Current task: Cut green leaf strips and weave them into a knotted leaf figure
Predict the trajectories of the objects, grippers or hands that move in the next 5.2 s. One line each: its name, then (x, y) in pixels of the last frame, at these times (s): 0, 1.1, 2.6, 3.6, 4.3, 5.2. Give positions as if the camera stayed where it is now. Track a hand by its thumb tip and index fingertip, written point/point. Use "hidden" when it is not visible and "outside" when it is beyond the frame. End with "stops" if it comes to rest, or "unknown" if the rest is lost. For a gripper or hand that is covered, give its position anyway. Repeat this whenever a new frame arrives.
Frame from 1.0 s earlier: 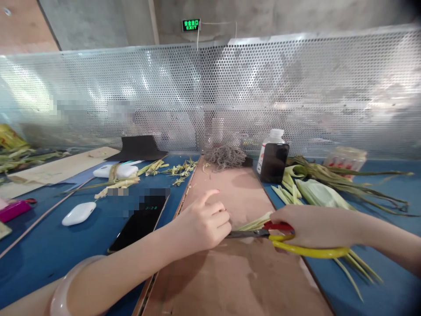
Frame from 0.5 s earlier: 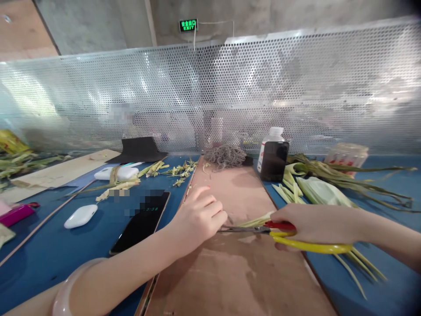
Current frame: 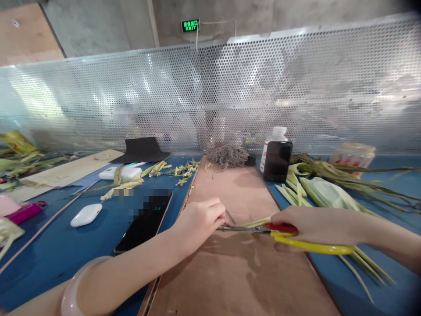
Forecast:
red and yellow handled scissors: (270, 231) (271, 234) (261, 234) (263, 230) (311, 212) (270, 198)
bunch of pale green leaf strips: (245, 226) (244, 230) (239, 229) (236, 231) (244, 228) (250, 236)
left hand: (223, 217)/(220, 224) (222, 223)/(225, 229) (222, 223)/(225, 227) (222, 217)/(216, 220) (235, 218)/(235, 220) (206, 250)/(210, 243)
right hand: (278, 244)/(291, 243) (282, 243)/(299, 242) (266, 238)/(282, 242) (272, 235)/(282, 243) (299, 216)/(317, 222) (267, 199)/(280, 203)

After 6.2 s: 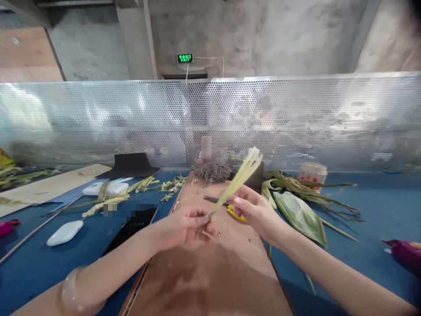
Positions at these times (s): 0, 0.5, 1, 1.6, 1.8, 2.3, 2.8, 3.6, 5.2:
bunch of pale green leaf strips: (232, 188) (231, 213) (233, 215) (226, 211) (216, 212) (233, 214) (218, 212) (223, 214) (211, 203)
left hand: (211, 219)/(209, 223) (223, 230)/(231, 240) (223, 231)/(230, 245) (219, 222)/(226, 225) (215, 215)/(221, 219) (215, 220)/(222, 223) (221, 235)/(219, 230) (222, 237)/(222, 236) (206, 221)/(207, 227)
right hand: (234, 199)/(228, 187) (227, 203)/(233, 213) (230, 202)/(236, 213) (228, 208)/(226, 208) (230, 213)/(223, 200) (231, 217)/(224, 217) (227, 219)/(218, 215) (229, 221)/(222, 223) unknown

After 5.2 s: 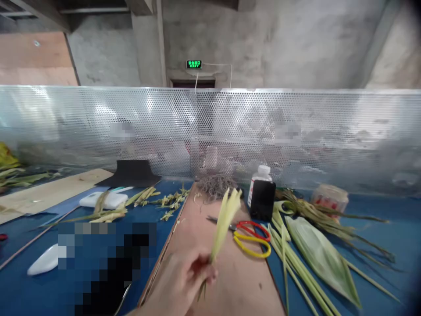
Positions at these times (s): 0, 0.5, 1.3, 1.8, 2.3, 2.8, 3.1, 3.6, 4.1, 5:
bunch of pale green leaf strips: (220, 237) (226, 246) (240, 241) (216, 254) (231, 254) (228, 242) (228, 244) (228, 249) (222, 243) (217, 244)
left hand: (214, 264)/(215, 271) (210, 270)/(213, 276) (231, 263)/(229, 236) (220, 255)/(218, 226) (238, 265)/(236, 256) (230, 265)/(230, 259) (229, 263)/(229, 254) (229, 261)/(232, 255) (231, 263)/(228, 232) (227, 260)/(221, 236)

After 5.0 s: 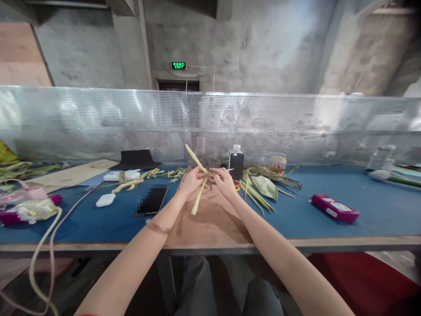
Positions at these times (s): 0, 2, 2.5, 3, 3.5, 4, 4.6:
bunch of pale green leaf strips: (207, 175) (207, 174) (213, 174) (213, 176) (215, 178) (212, 175) (211, 175)
right hand: (212, 172)/(211, 170) (213, 179)/(205, 173) (225, 164)/(215, 176) (220, 169)/(221, 181) (216, 179)/(214, 175) (216, 176)/(211, 168) (212, 178)/(215, 157)

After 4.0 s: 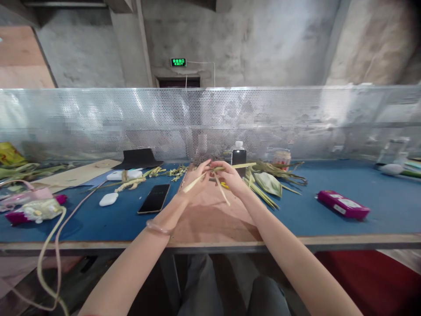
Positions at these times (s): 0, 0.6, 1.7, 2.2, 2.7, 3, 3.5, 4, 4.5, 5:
left hand: (209, 173)/(211, 160) (212, 172)/(212, 166) (217, 177)/(214, 166) (214, 174)/(214, 167) (207, 175)/(209, 167) stops
right hand: (217, 173)/(212, 166) (213, 176)/(216, 154) (217, 169)/(214, 168) (217, 171)/(214, 162) (201, 185)/(205, 174) (208, 176)/(206, 173) (211, 176)/(204, 175) (214, 177)/(211, 173) (211, 181)/(203, 176) (207, 180)/(204, 179)

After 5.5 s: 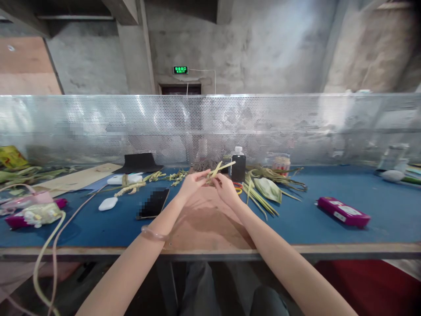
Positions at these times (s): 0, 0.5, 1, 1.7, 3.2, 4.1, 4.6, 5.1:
left hand: (209, 181)/(211, 171) (207, 179)/(211, 172) (209, 181)/(212, 174) (212, 182)/(214, 173) (212, 182)/(215, 173) (214, 183)/(214, 169) (213, 186)/(216, 174) (216, 188)/(221, 177)
right hand: (212, 178)/(210, 181) (212, 181)/(209, 184) (213, 177)/(212, 178) (214, 175)/(217, 176) (215, 177)/(212, 179) (217, 179)/(216, 165) (215, 178)/(217, 167) unknown

